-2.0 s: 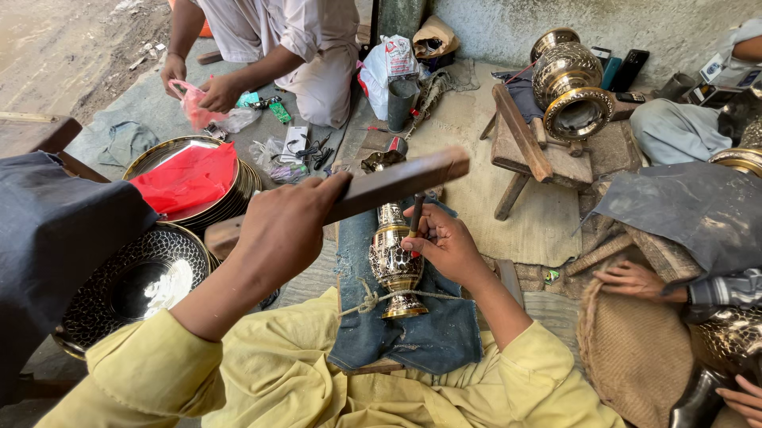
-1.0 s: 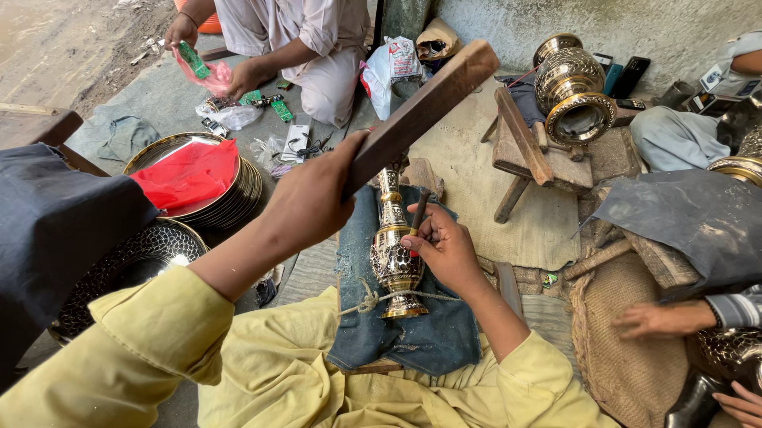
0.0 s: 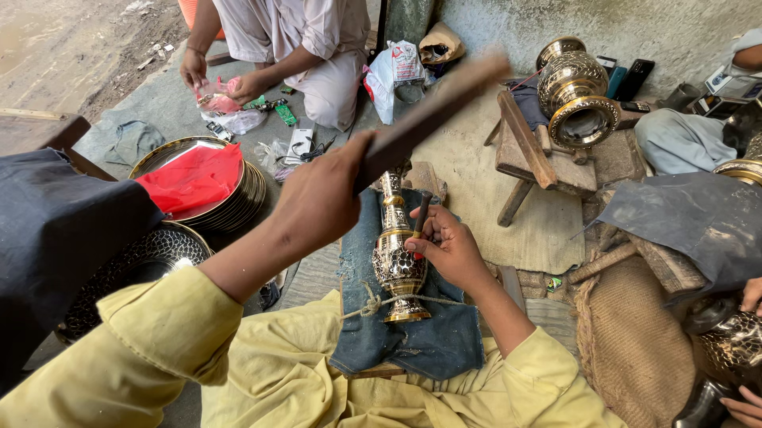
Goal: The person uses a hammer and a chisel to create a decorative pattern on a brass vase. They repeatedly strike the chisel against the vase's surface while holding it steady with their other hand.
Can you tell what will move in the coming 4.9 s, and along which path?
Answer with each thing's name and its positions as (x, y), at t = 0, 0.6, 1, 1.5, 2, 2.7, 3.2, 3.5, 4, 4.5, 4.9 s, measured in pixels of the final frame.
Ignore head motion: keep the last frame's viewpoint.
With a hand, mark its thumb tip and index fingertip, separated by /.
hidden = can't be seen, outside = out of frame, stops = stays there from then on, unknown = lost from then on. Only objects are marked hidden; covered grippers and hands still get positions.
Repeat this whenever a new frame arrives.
wooden striking stick: (393, 145) (364, 192) (360, 197) (361, 195) (361, 197) (331, 245) (278, 317) (290, 320) (295, 273) (298, 239) (312, 194)
small metal chisel with red tip: (420, 224) (420, 221) (420, 222) (420, 224) (419, 225) (493, 250) (564, 378) (570, 380) (446, 257) (402, 236) (401, 235)
left hand: (352, 188)/(369, 140) (339, 199)/(356, 171) (338, 201)/(351, 179) (333, 205)/(349, 180) (331, 206)/(349, 180) (322, 302)/(312, 253) (292, 351)/(283, 334) (297, 357)/(287, 334) (304, 318)/(299, 291) (280, 258)/(283, 220) (307, 231)/(306, 183)
right hand: (407, 243)/(412, 217) (408, 244)/(410, 216) (408, 243)/(410, 218) (410, 244)/(409, 219) (409, 244)/(408, 220) (473, 260)/(488, 239) (553, 387)/(555, 373) (555, 384)/(558, 375) (433, 272)/(439, 247) (399, 256)/(399, 220) (395, 253)/(394, 224)

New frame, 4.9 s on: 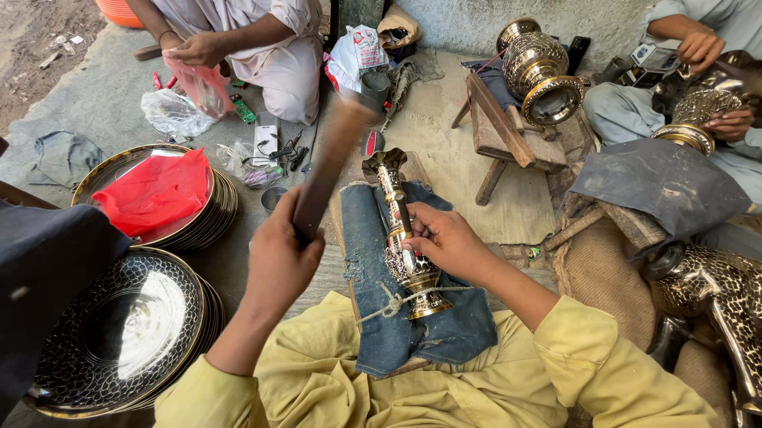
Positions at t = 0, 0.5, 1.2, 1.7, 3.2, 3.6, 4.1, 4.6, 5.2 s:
wooden striking stick: (318, 196) (316, 191) (299, 186) (309, 193) (348, 198) (343, 190) (342, 201) (339, 184) (331, 211)
left hand: (316, 235)/(310, 185) (314, 243)/(317, 195) (320, 240)/(305, 194) (316, 245)/(312, 205) (323, 210)/(341, 173) (327, 201)/(342, 164) (324, 216)/(340, 172) (337, 221)/(331, 167) (316, 236)/(325, 186)

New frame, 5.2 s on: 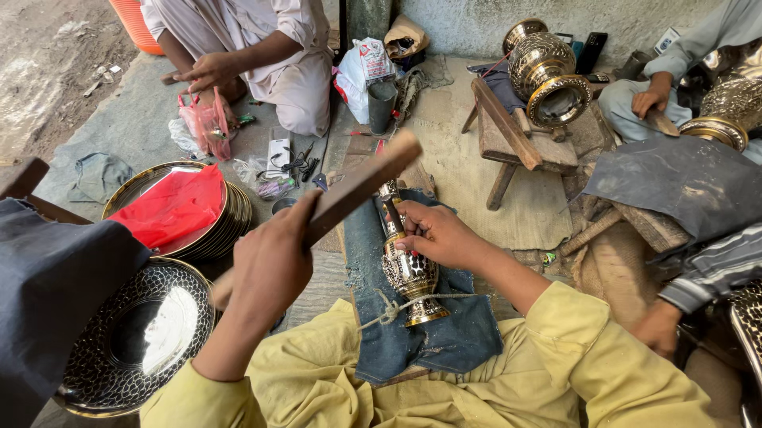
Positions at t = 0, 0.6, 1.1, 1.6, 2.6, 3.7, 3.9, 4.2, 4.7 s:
wooden striking stick: (321, 218) (327, 232) (342, 246) (378, 151) (373, 159) (361, 163) (353, 155) (362, 168) (352, 178)
small metal chisel with red tip: (396, 222) (396, 224) (423, 212) (419, 216) (416, 219) (411, 218) stops
left hand: (307, 242)/(315, 194) (317, 251)/(322, 201) (375, 286)/(361, 251) (354, 190)/(369, 129) (337, 202)/(367, 138) (336, 202)/(351, 142) (331, 205)/(349, 152) (337, 208)/(343, 152) (327, 215)/(331, 159)
right hand: (397, 245)/(387, 216) (399, 246)/(387, 217) (409, 235)/(413, 206) (407, 234)/(416, 202) (405, 238)/(407, 210) (404, 240)/(402, 213) stops

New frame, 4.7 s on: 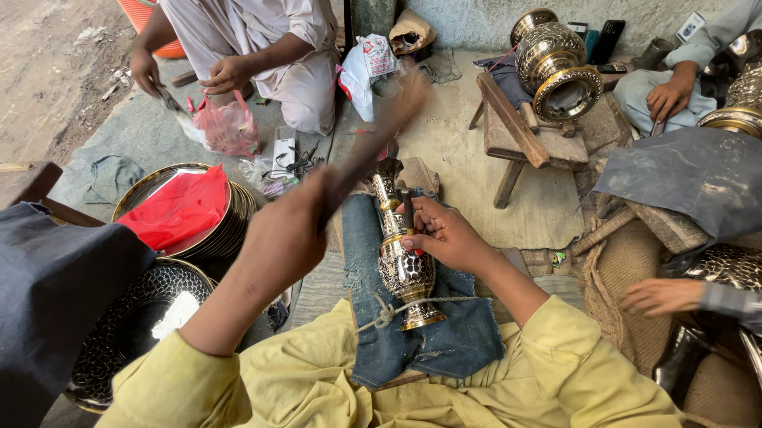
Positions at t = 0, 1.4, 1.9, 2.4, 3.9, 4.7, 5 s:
wooden striking stick: (345, 178) (341, 216) (333, 215) (321, 251) (354, 385) (271, 331) (274, 272)
small metal chisel with red tip: (410, 221) (418, 225) (419, 225) (459, 218) (533, 309) (414, 232) (407, 240)
left hand: (321, 216)/(324, 159) (330, 218)/(347, 166) (322, 226)/(343, 187) (294, 279)/(309, 231) (387, 338)/(369, 315) (299, 359)/(280, 321) (270, 287)/(289, 225)
right hand: (403, 242)/(400, 214) (411, 248)/(406, 221) (413, 248)/(407, 219) (440, 233)/(445, 210) (520, 319)/(528, 296) (410, 256)/(405, 229) (404, 262)/(395, 230)

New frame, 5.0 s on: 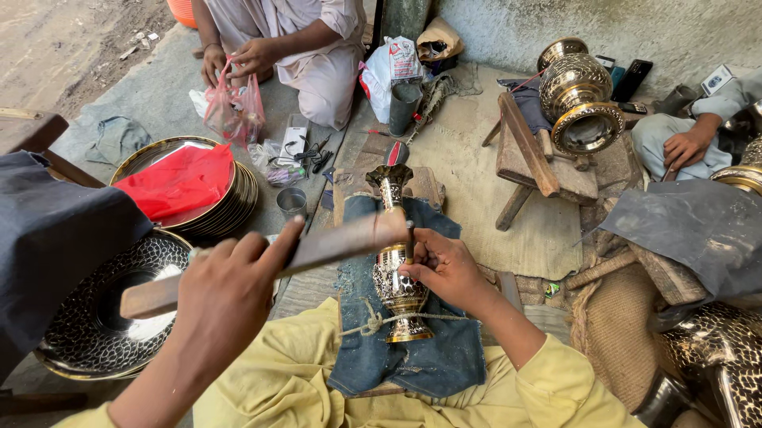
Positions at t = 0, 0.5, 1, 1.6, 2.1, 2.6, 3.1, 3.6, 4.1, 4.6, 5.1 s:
wooden striking stick: (272, 262) (313, 227) (291, 253) (295, 264) (318, 244) (295, 270) (280, 283) (314, 222) (291, 290) (294, 238) (309, 216)
small metal chisel with red tip: (410, 248) (410, 245) (410, 246) (408, 248) (407, 248) (406, 248) (410, 242) (406, 244) (403, 237) (401, 229) (403, 230)
left hand: (266, 277)/(294, 217) (283, 260)/(312, 201) (290, 265)/(316, 206) (295, 281)/(318, 214) (294, 286)/(312, 222) (294, 288)/(311, 222) (281, 281)/(310, 233) (307, 263)/(316, 205) (291, 292)/(313, 246) (289, 254)/(301, 203) (294, 259)/(302, 200)
right hand: (403, 270)/(399, 236) (401, 267)/(398, 233) (403, 266)/(399, 237) (404, 269)/(397, 241) (406, 270)/(399, 236) (407, 269)/(397, 234) (405, 266)/(398, 238) (404, 265)/(394, 238) (400, 256)/(391, 221) (397, 254)/(396, 224) (399, 253)/(397, 224)

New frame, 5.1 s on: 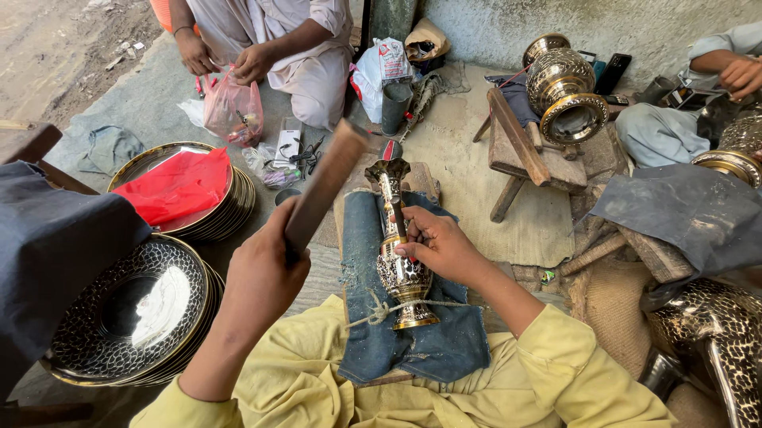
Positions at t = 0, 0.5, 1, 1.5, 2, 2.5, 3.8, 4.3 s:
wooden striking stick: (308, 214) (282, 249) (311, 221) (283, 259) (304, 252) (354, 236) (348, 213) (361, 214)
small metal chisel with red tip: (400, 226) (400, 226) (401, 226) (399, 226) (397, 232) (446, 242) stops
left hand: (295, 257)/(301, 199) (292, 259)/(301, 202) (297, 261)/(303, 203) (288, 265)/(301, 212) (308, 251)/(314, 203) (337, 266)/(341, 217) (388, 219)/(414, 174) (379, 211)/(393, 181)
right hand: (397, 249)/(394, 221) (397, 250)/(392, 220) (396, 249)/(391, 216) (396, 249)/(390, 216) (394, 249)/(394, 218) (419, 250)/(444, 231) (416, 245)/(440, 232) (415, 246)/(437, 229)

